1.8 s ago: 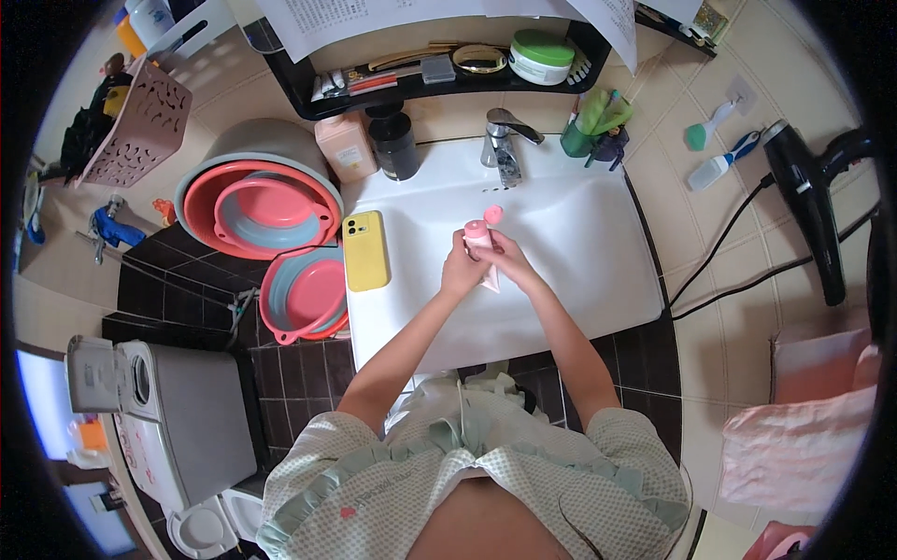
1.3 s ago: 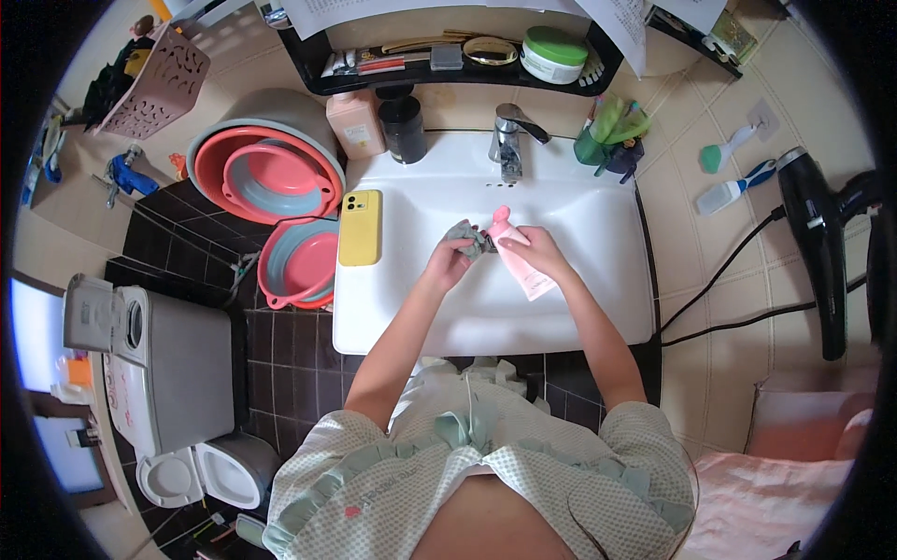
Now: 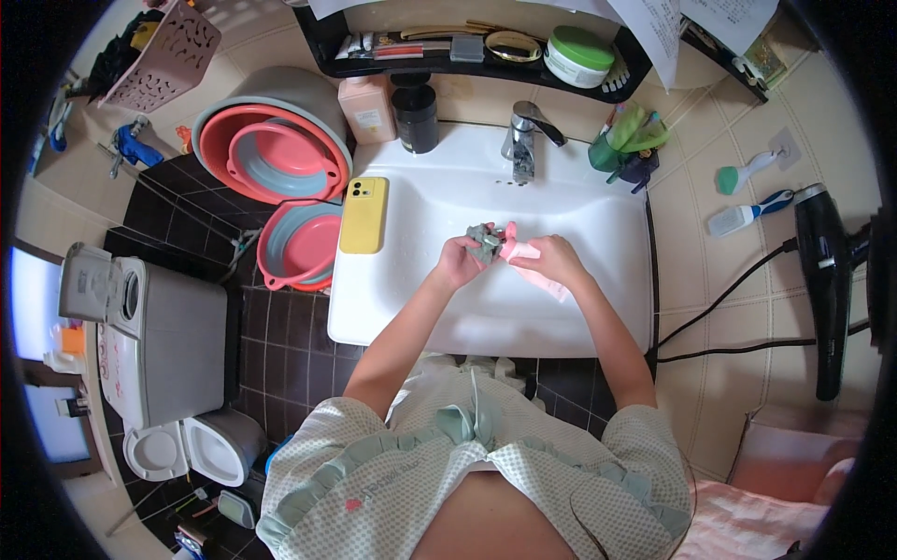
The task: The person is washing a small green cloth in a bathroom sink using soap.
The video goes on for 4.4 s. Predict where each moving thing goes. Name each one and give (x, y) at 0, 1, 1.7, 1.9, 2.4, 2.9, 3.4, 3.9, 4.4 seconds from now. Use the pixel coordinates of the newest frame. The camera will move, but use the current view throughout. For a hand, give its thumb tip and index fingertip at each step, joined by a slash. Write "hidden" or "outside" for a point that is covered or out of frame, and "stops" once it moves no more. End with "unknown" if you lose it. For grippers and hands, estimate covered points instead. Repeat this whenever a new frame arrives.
small green cloth: (484, 242) (510, 243) (517, 214) (512, 218) (523, 223) (503, 235) (504, 243) (486, 246) (489, 267)
pink soap tube: (535, 267) (551, 266) (658, 167) (664, 154) (649, 146) stops
left hand: (475, 242)/(491, 226) (503, 247)/(521, 240) (514, 209)/(527, 201) (507, 212)/(520, 204) (518, 219)/(529, 210) (492, 237)/(499, 224) (481, 234)/(493, 228) (472, 243)/(475, 240) (487, 250)/(491, 248)
right hand: (515, 263)/(535, 259) (534, 248)/(535, 255) (666, 173)/(657, 170) (674, 158)/(661, 148) (619, 188)/(616, 183) (521, 234)/(514, 233) (521, 237)/(517, 222) (503, 245)/(497, 245) (484, 261)/(490, 250)

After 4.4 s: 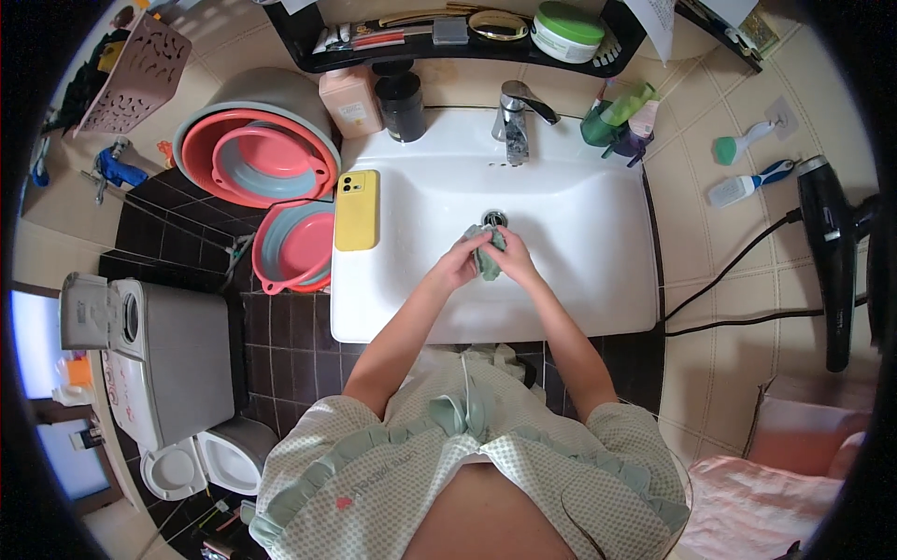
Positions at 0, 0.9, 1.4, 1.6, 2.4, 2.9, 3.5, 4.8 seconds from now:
small green cloth: (488, 252) (498, 248) (482, 244) (481, 246) (499, 248) (482, 242) (491, 229) (493, 237)
left hand: (485, 235)/(489, 233) (473, 229)/(491, 232) (474, 231)/(496, 231) (471, 229)/(492, 231) (482, 223)/(505, 223) (482, 220)/(503, 221) (473, 212)/(493, 210) (477, 233)/(478, 243)
right hand: (482, 246)/(487, 235) (521, 215)/(526, 206) (481, 230)/(489, 239) (478, 226)/(484, 236) (494, 213)/(496, 224) (483, 208)/(486, 219) (487, 207)/(491, 216) (526, 201)/(516, 205)

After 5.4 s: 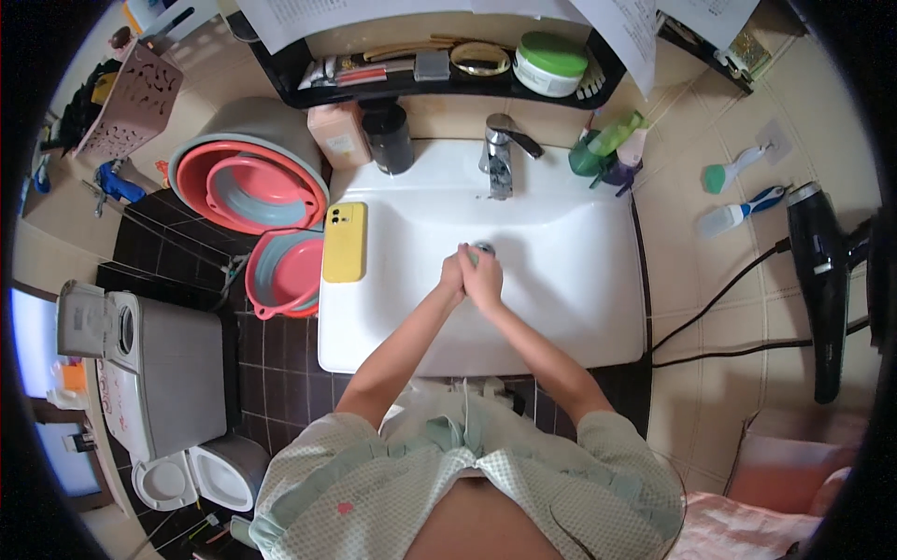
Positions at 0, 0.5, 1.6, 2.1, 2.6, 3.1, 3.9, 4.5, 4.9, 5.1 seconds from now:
small green cloth: (472, 256) (479, 252) hidden (488, 250) (481, 257) (494, 240) (506, 254) (524, 265) (488, 252) (510, 252)
left hand: (465, 243)/(477, 256) (458, 244)/(473, 249) (465, 249)/(474, 256) (471, 271)/(473, 254) (469, 232)/(476, 231) (474, 249)/(454, 230) (472, 246)/(470, 263) (464, 264)/(467, 243) (477, 231)/(495, 243) (469, 229)/(489, 237)
right hand: (471, 234)/(477, 241) (461, 243)/(467, 247) (463, 248)/(468, 257) (487, 227)/(481, 234) (495, 246)/(491, 244) (494, 221)/(487, 220) (508, 223)/(503, 237) (529, 242)/(528, 240) (473, 258)/(476, 251) (491, 243)/(489, 243)

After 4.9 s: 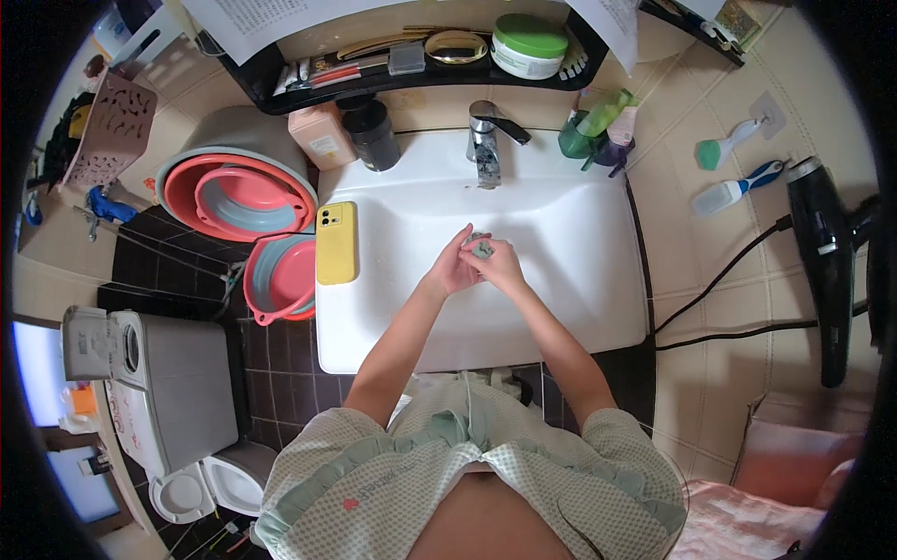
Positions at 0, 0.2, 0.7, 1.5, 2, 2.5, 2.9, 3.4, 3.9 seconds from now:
small green cloth: (482, 248) (504, 246) (530, 247) (483, 251) (482, 245) (484, 286) (473, 291) (480, 284) (482, 279)
left hand: (469, 227)/(489, 238) (461, 225)/(482, 232) (442, 231)/(458, 230) (476, 250)/(477, 240) (483, 236)/(487, 236) (475, 241)/(486, 248) (470, 239)/(483, 254) (466, 230)/(480, 245) (466, 232)/(481, 240)
right hand: (467, 255)/(470, 247) (484, 238)/(482, 238) (514, 237)/(513, 237) (502, 223)/(499, 240) (499, 226)/(511, 243) (476, 234)/(480, 247) (470, 239)/(475, 254) (471, 225)/(474, 243) (467, 222)/(472, 241)

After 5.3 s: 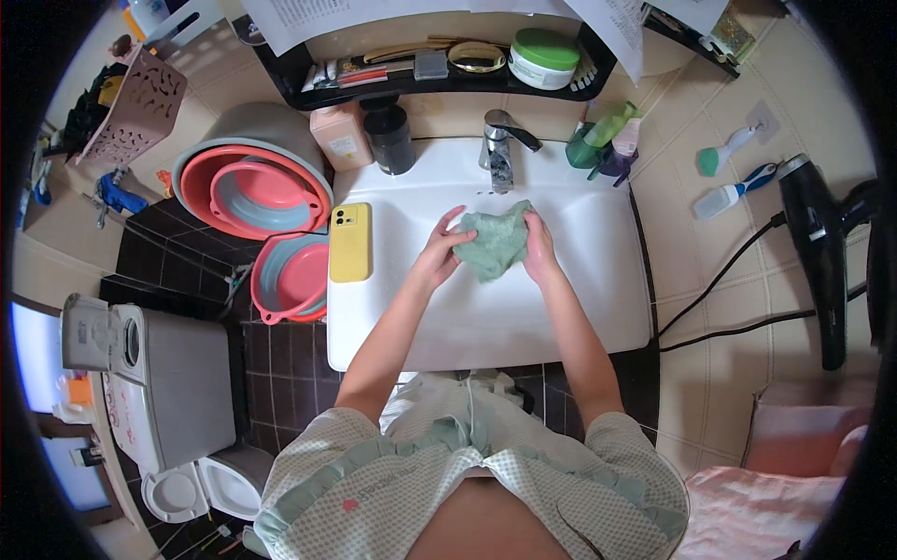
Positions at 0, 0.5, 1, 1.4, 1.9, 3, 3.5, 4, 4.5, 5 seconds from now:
small green cloth: (492, 241) (487, 273) (483, 272) (471, 282) (504, 251) (493, 244) (500, 254) (498, 258) (497, 244) (495, 244)
left hand: (474, 233)/(474, 218) (490, 222)/(499, 238) (485, 222)/(497, 237) (481, 225)/(493, 235) (498, 222)/(506, 233) (482, 211)/(493, 225) (498, 217)/(501, 234) (496, 221)/(500, 239) (494, 231)/(487, 231) (486, 244)/(487, 231)
right hand: (527, 211)/(513, 211) (488, 233)/(494, 245) (488, 222)/(486, 240) (481, 226)/(480, 242) (524, 211)/(519, 213) (512, 224)/(509, 228) (504, 216)/(501, 237) (505, 216)/(501, 238) (525, 228)/(515, 229) (512, 245)/(517, 233)

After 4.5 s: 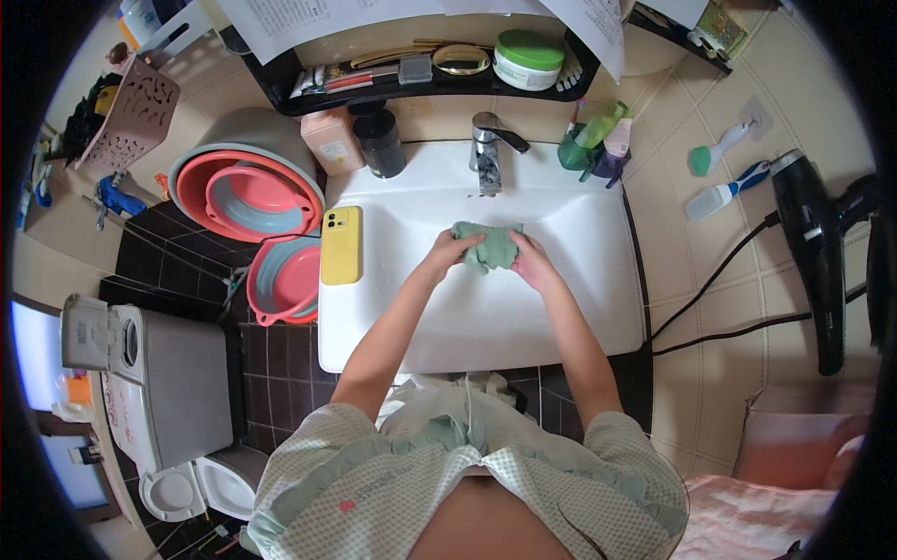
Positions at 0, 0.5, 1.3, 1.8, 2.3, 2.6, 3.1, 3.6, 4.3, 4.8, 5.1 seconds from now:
small green cloth: (486, 246) (484, 246) (486, 247) (493, 233) (489, 240) (495, 228) (495, 228) (467, 259) (499, 240) (485, 247) (482, 253)
left hand: (483, 233)/(476, 234) (474, 246)/(477, 234) (478, 220)/(483, 240) (464, 225)/(468, 225) (481, 207)/(492, 218) (478, 201)/(493, 212) (486, 210)/(497, 214) (457, 241)/(470, 247) (485, 247)/(494, 242) (470, 226)/(473, 246) (468, 225)/(478, 238)
right hand: (514, 231)/(505, 231) (501, 247)/(507, 236) (486, 222)/(481, 232) (511, 206)/(501, 219) (495, 213)/(500, 221) (534, 149)/(519, 168) (528, 135)/(516, 156) (469, 223)/(461, 229) (492, 238)/(494, 242) stops

